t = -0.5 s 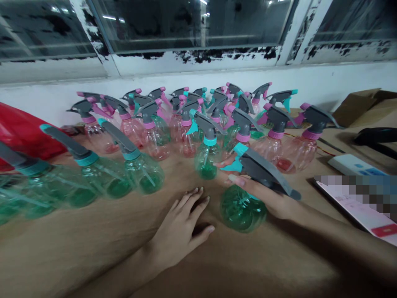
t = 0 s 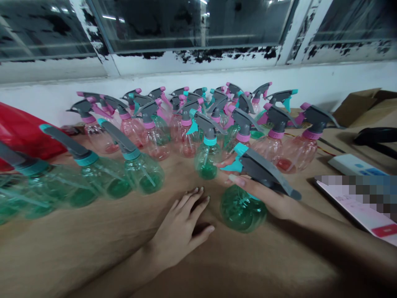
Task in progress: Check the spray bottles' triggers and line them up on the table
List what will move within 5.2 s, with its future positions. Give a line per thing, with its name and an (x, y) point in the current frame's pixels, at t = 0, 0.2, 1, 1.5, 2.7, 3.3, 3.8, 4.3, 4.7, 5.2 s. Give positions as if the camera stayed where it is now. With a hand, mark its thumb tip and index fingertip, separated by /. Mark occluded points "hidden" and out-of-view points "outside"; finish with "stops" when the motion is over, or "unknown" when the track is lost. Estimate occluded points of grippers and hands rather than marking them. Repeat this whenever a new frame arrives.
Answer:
green spray bottle with grey and teal trigger head: (246, 192) (246, 192) (247, 193) (247, 193) (247, 193) (247, 195) (248, 197) (216, 192) (180, 168) (176, 162)
left hand: (210, 227)/(209, 200) (210, 227)/(209, 200) (210, 227)/(209, 200) (210, 227)/(209, 200) (211, 227)/(209, 200) (210, 227)/(209, 200) (210, 226)/(208, 200) (186, 246)/(188, 223) (164, 247)/(168, 224) (172, 229)/(174, 209)
right hand: (232, 181)/(216, 176) (232, 180)/(217, 179) (233, 183)/(217, 170) (232, 182)/(218, 164) (231, 183)/(215, 177) (232, 185)/(220, 180) (241, 219)/(242, 180) (215, 215)/(224, 181) (172, 183)/(184, 156) (171, 175)/(183, 148)

